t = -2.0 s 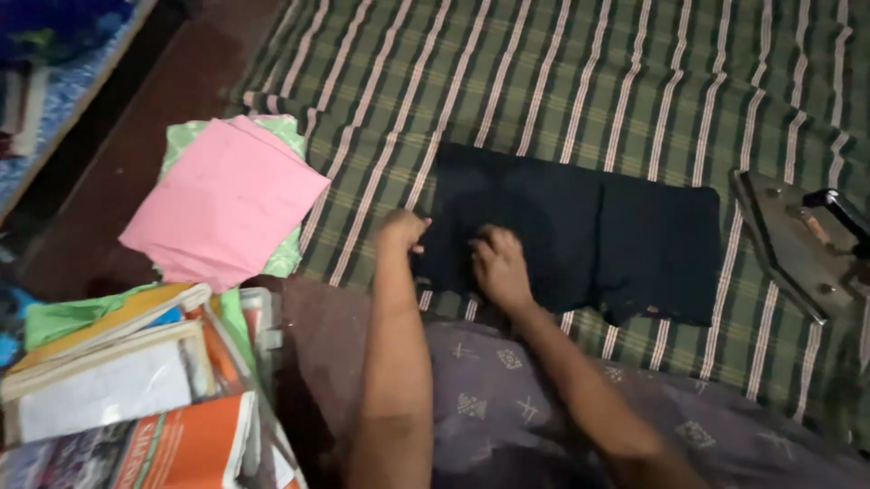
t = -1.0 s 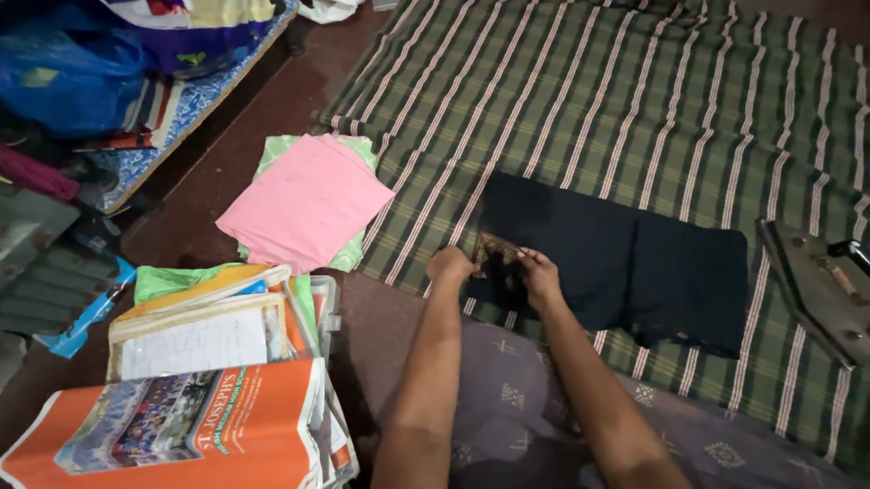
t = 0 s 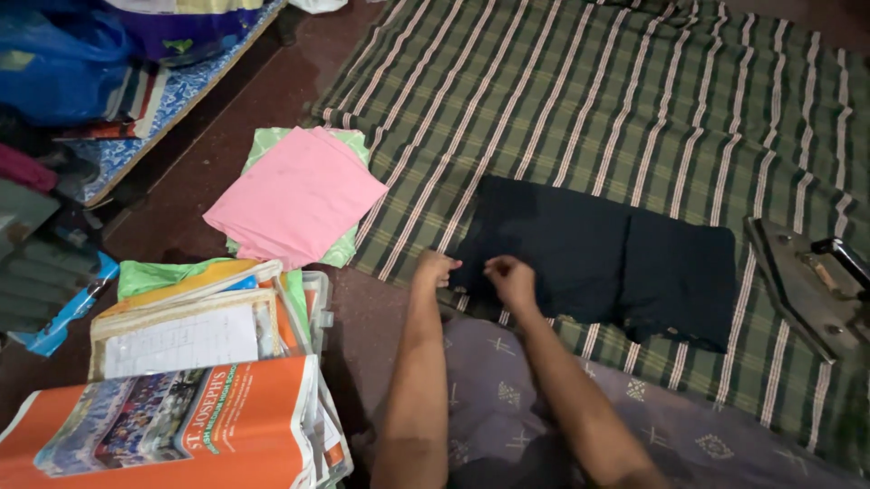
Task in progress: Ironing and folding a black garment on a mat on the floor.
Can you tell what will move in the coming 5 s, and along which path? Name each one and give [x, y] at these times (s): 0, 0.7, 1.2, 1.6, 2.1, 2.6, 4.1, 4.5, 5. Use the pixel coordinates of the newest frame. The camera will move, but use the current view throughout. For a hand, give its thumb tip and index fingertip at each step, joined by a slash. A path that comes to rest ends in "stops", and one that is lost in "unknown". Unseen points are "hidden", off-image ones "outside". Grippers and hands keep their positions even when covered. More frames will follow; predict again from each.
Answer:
black garment: [601, 265] [599, 264] [597, 262] [606, 254] [611, 256] [578, 260] stops
metal iron with black handle: [813, 283] [813, 283] [813, 283] [813, 283] [813, 283] [813, 283] [813, 283] [813, 283] [790, 293]
left hand: [463, 261]/[455, 263] [463, 252]/[447, 264] [469, 275]/[451, 265] [476, 254]/[469, 253] [458, 243]/[453, 233] [529, 297]/[518, 246] [648, 274]/[657, 244] [667, 302]/[668, 266] [774, 283]/[773, 280]
right hand: [491, 268]/[491, 261] [462, 280]/[463, 275] [504, 182]/[505, 166] [519, 189]/[516, 173] [518, 171]/[517, 144] [536, 288]/[547, 264] [669, 282]/[683, 257] [663, 270]/[690, 250] [799, 271]/[794, 274]

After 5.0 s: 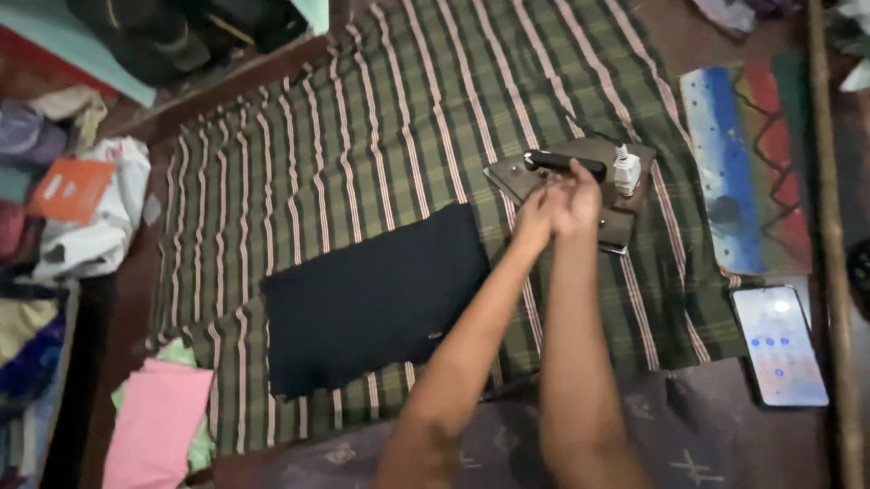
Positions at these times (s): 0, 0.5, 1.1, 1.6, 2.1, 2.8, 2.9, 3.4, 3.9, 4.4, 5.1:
metal iron with black handle: [582, 183] [580, 182] [438, 211] [405, 270] [415, 281] [372, 267] [369, 260] [369, 310] [378, 331] [389, 331] [363, 320]
left hand: [557, 190]/[561, 183] [571, 154]/[579, 159] [413, 190]/[426, 199] [379, 280]/[390, 277] [320, 366]/[302, 339] [308, 371]/[276, 344] [307, 374]/[274, 346] [289, 367]/[279, 346] [298, 361]/[288, 339] [297, 361]/[290, 340] [300, 362]/[279, 345]
right hand: [575, 161]/[572, 166] [591, 171]/[588, 162] [442, 209]/[436, 209] [389, 277]/[378, 283] [364, 303]/[377, 272] [326, 277]/[333, 255] [326, 270]/[335, 247] [334, 339]/[339, 322] [355, 373]/[355, 353] [374, 378]/[365, 353] [333, 355]/[330, 327]

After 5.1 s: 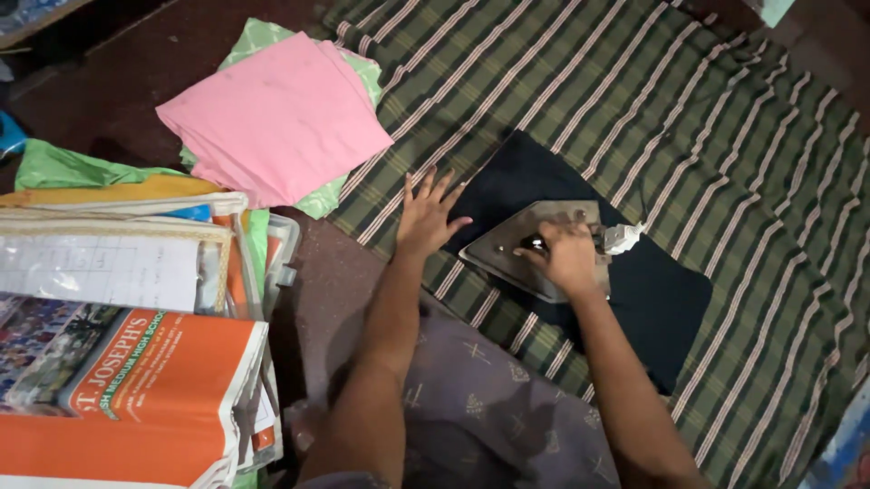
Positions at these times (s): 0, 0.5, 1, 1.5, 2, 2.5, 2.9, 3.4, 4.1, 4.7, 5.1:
metal iron with black handle: [546, 250] [569, 221] [574, 182] [563, 190] [540, 253] [515, 272] [500, 246] [504, 258] [506, 267] [513, 273] [528, 263]
left hand: [470, 220]/[462, 185] [464, 216]/[460, 183] [465, 215]/[462, 181] [455, 209]/[471, 184] [451, 206]/[448, 168] [443, 175]/[434, 151] [531, 224]/[525, 204] [529, 238]/[522, 235] [505, 202]/[514, 192] [424, 213]/[417, 210] [446, 222]/[416, 219]
right hand: [517, 253]/[540, 234] [545, 196]/[578, 192] [552, 142]/[576, 144] [550, 151]/[571, 155] [526, 211]/[546, 216] [487, 243]/[516, 239] [478, 226]/[482, 197] [474, 247]/[483, 221] [479, 242]/[493, 233] [481, 243]/[508, 239] [515, 223]/[540, 227]

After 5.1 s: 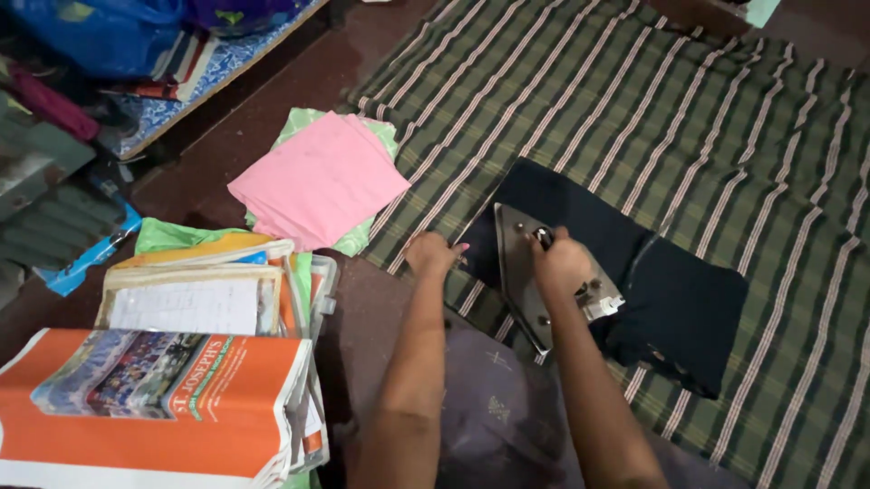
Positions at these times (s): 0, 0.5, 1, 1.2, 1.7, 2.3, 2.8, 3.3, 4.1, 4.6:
black garment: [612, 272] [612, 272] [612, 272] [612, 272] [612, 272] [612, 272] [612, 272] [612, 272] [608, 258] [592, 249]
metal iron with black handle: [546, 274] [550, 248] [573, 206] [589, 197] [632, 194] [721, 224] [771, 262] [841, 286] stops
left hand: [469, 245]/[442, 246] [471, 242]/[441, 235] [470, 241]/[442, 235] [471, 244]/[440, 236] [471, 245]/[437, 236] [467, 246]/[434, 237] [457, 244]/[426, 240] [446, 243]/[416, 245] [640, 318]/[633, 286] [548, 221]/[559, 234]
right hand: [530, 239]/[554, 240] [533, 212]/[557, 219] [556, 171]/[576, 172] [566, 172]/[590, 167] [608, 168]/[631, 163] [692, 204]/[716, 211] [757, 248]/[778, 255] [782, 292]/[834, 275] [676, 317]/[694, 343] [583, 261]/[608, 237]

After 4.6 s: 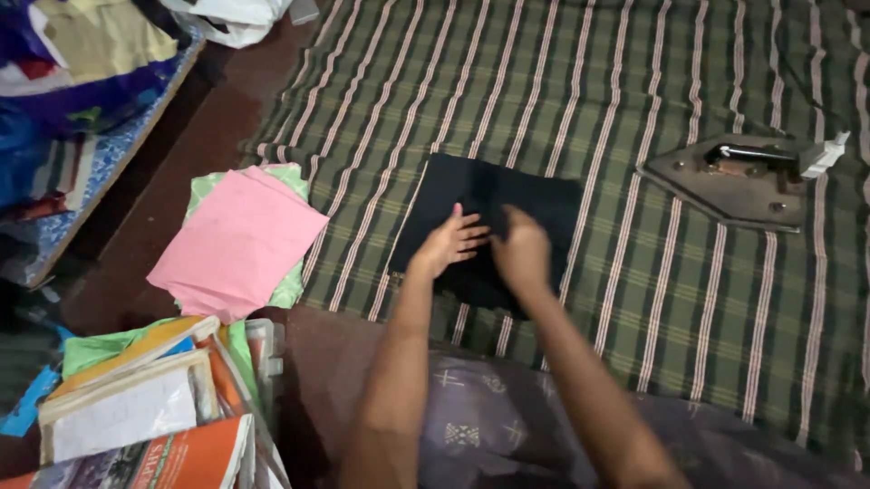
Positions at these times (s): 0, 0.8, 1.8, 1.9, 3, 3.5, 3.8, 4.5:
black garment: [487, 228] [482, 213] [498, 232] [494, 233] [492, 235] [561, 255] [629, 228] [633, 187]
left hand: [458, 210]/[479, 217] [446, 190]/[423, 159] [461, 274]/[468, 267] [453, 281]/[457, 275] [437, 243]/[420, 232] [497, 227]/[506, 208] [553, 188]/[568, 178] [564, 157]/[567, 144]
right hand: [494, 239]/[508, 208] [428, 271]/[420, 250] [533, 311]/[535, 301] [531, 310]/[531, 307] [526, 269]/[530, 259] [606, 253]/[612, 252] [693, 208]/[695, 201] [690, 172]/[699, 164]

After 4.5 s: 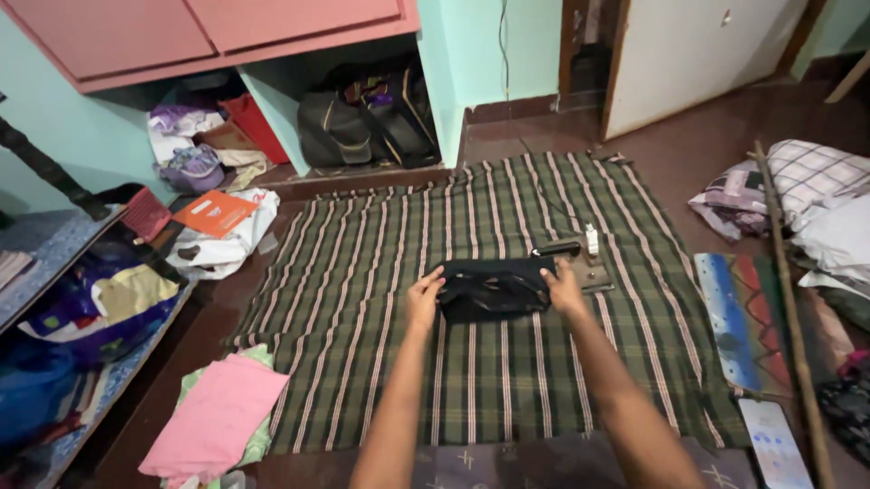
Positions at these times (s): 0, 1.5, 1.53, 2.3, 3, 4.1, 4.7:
black garment: [495, 288] [470, 353] stops
metal iron with black handle: [574, 264] [574, 264] [574, 264] [574, 264] [538, 278] [583, 343] [585, 357]
left hand: [442, 280]/[443, 271] [497, 366]/[488, 315] [495, 364]/[487, 313] [500, 363]/[486, 333] [494, 359]/[481, 329] [505, 354]/[493, 327] [597, 353]/[586, 349]
right hand: [539, 271]/[544, 264] [524, 342]/[512, 321] [525, 341]/[514, 321] [527, 285]/[530, 273] [539, 275]/[534, 278] [589, 332]/[583, 341] [592, 352]/[584, 350]

